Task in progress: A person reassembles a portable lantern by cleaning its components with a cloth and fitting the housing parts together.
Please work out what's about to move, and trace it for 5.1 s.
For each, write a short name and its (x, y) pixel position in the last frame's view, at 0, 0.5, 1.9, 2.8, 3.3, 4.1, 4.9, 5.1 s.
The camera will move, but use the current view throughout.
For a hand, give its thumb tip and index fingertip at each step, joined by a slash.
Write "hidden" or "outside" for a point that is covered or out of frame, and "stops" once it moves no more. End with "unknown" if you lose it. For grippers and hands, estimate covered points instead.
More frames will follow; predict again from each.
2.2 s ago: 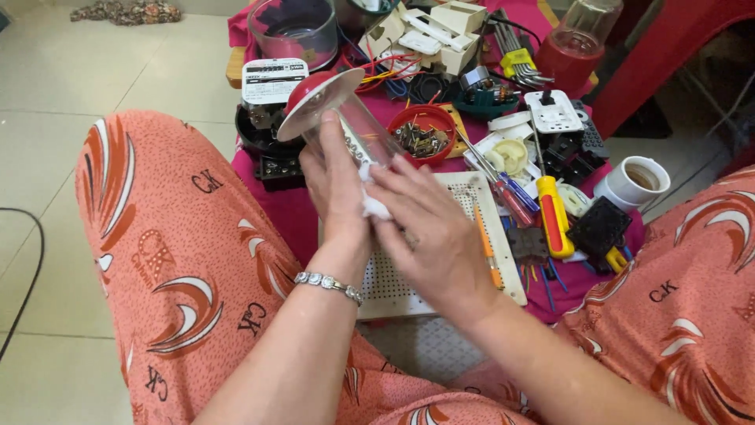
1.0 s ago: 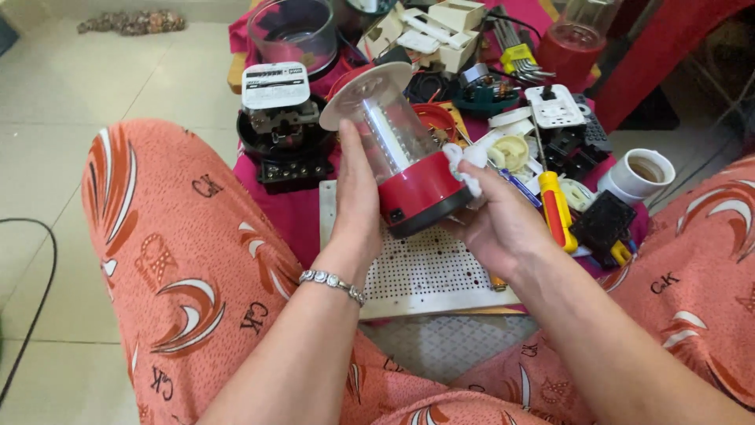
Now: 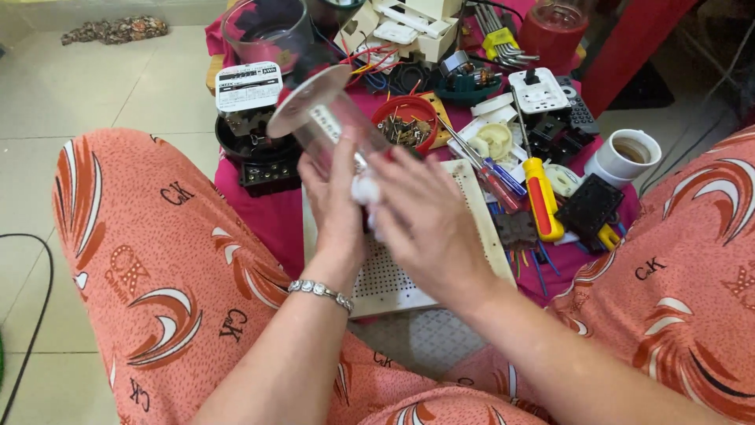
red portable lantern: (342, 142) (352, 138) (339, 134) (347, 137) (353, 137) (368, 157) (389, 161) (398, 159)
white cleaning cloth: (367, 192) (407, 175) (364, 140) (444, 152) (439, 160) (455, 200) (444, 193) (462, 192)
left hand: (349, 141)/(330, 141) (371, 123)/(324, 136) (347, 112)/(324, 124) (319, 135)/(337, 127) (329, 110)/(328, 129) (309, 134)/(379, 142) (337, 143)/(404, 142) (347, 134)/(414, 149)
right hand: (374, 208)/(366, 167) (413, 177)/(423, 182) (372, 160)/(366, 134) (451, 164)/(445, 154) (448, 158)/(440, 142) (468, 149)/(453, 156) (398, 212)/(447, 134) (425, 186)/(440, 136)

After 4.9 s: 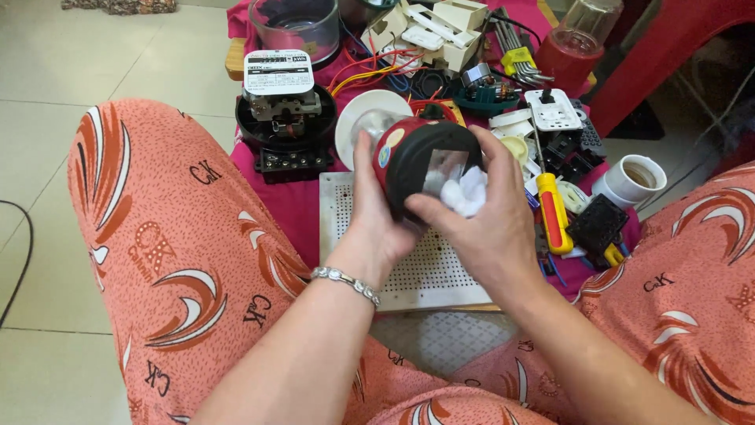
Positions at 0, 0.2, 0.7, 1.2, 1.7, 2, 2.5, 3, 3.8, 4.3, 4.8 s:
red portable lantern: (410, 156) (418, 155) (414, 157) (412, 155) (400, 144) (401, 125) (394, 118) (407, 124) (440, 156) (389, 132) (395, 130)
white cleaning cloth: (465, 192) (482, 193) (480, 203) (480, 205) (479, 206) (473, 215) (512, 182) (487, 194) (500, 174) (430, 174) (443, 146)
left hand: (359, 133)/(423, 140) (368, 125)/(431, 148) (362, 117)/(416, 151) (358, 117)/(414, 149) (348, 101)/(412, 137) (381, 86)/(383, 107) (359, 101)/(400, 122) (383, 126)/(409, 116) (428, 130)/(436, 144) (364, 121)/(399, 127) (376, 100)/(390, 119)
right hand: (417, 207)/(473, 134) (447, 183)/(464, 136) (471, 149)/(463, 134) (464, 157)/(463, 138) (451, 166)/(459, 153) (463, 168)/(454, 157) (553, 135)/(496, 129) (532, 119)/(518, 111) (535, 119)/(517, 131) (446, 189)/(429, 157) (454, 151)/(445, 131)

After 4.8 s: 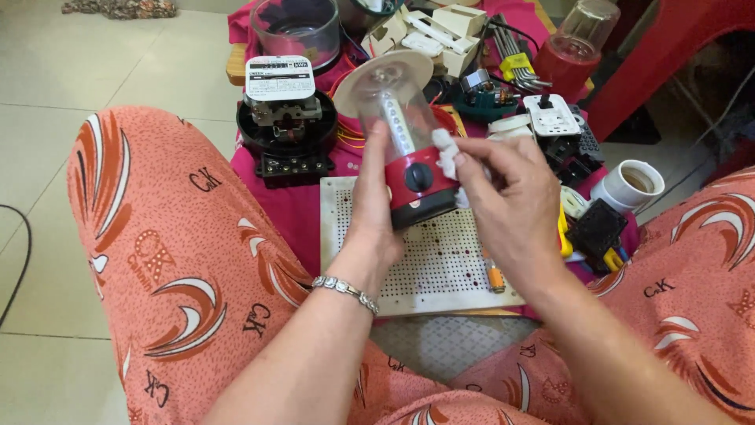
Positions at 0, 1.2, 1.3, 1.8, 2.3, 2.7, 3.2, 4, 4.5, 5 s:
red portable lantern: (401, 139) (417, 133) (405, 131) (407, 134) (396, 126) (398, 125) (410, 129) (407, 135) (400, 135) (415, 135)
white cleaning cloth: (448, 156) (494, 192) (497, 209) (443, 237) (449, 238) stops
left hand: (383, 111)/(395, 128) (419, 120)/(399, 127) (421, 117)/(384, 127) (428, 137)/(373, 130) (404, 118)/(373, 126) (373, 122)/(397, 122) (404, 131)/(399, 131) (398, 130)/(396, 138) (382, 127)/(399, 139) (433, 136)/(381, 129)
right hand: (459, 161)/(451, 141) (480, 154)/(479, 172) (484, 161)/(489, 179) (447, 183)/(458, 214) (438, 183)/(437, 210) (439, 189)/(443, 205) (443, 195)/(464, 217) (438, 205)/(458, 213) (444, 197)/(456, 203) (453, 187)/(462, 222)

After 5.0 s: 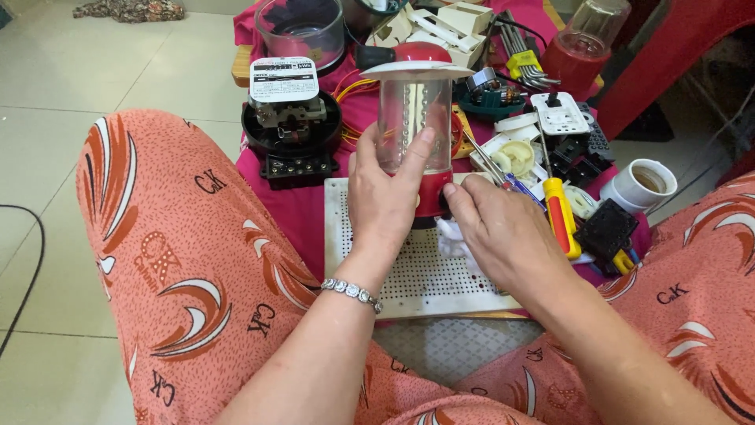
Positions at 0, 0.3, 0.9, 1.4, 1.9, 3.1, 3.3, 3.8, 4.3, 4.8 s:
red portable lantern: (415, 132) (415, 131) (405, 126) (394, 129) (394, 129) (420, 140) (414, 135) (441, 158) (426, 156) (421, 143)
white cleaning cloth: (453, 241) (451, 245) (451, 247) (446, 249) (446, 249) (463, 250) (471, 242) (538, 173) (476, 154) (479, 141)
left hand: (433, 133)/(380, 127) (433, 133)/(380, 126) (418, 128)/(372, 122) (400, 115)/(377, 124) (401, 114)/(376, 126) (437, 136)/(388, 132) (423, 124)/(384, 133) (402, 137)/(444, 151) (389, 139)/(420, 149) (398, 112)/(385, 120)
right hand: (454, 185)/(464, 221) (452, 187)/(460, 224) (449, 188)/(442, 230) (441, 191)/(450, 224) (439, 193)/(447, 224) (456, 209)/(464, 224) (453, 204)/(460, 211) (551, 160)/(548, 134) (473, 184)/(469, 149) (475, 148)/(477, 141)

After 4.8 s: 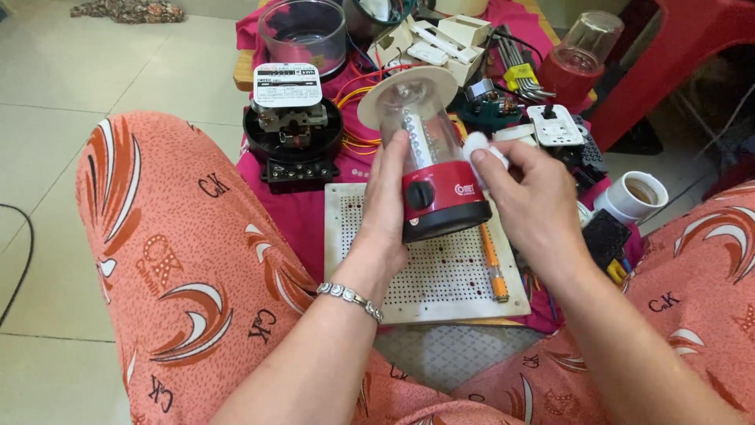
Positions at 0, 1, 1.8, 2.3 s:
red portable lantern: (427, 153) (455, 169) (437, 166) (424, 161)
white cleaning cloth: (481, 153) (469, 135) (464, 136) (450, 136)
left hand: (407, 124)/(391, 130) (431, 140)/(418, 143) (414, 130)/(416, 149) (392, 147)/(411, 149)
right hand: (478, 159)/(479, 153) (477, 118)/(477, 130) (469, 141)/(463, 153) (443, 153)/(448, 142)

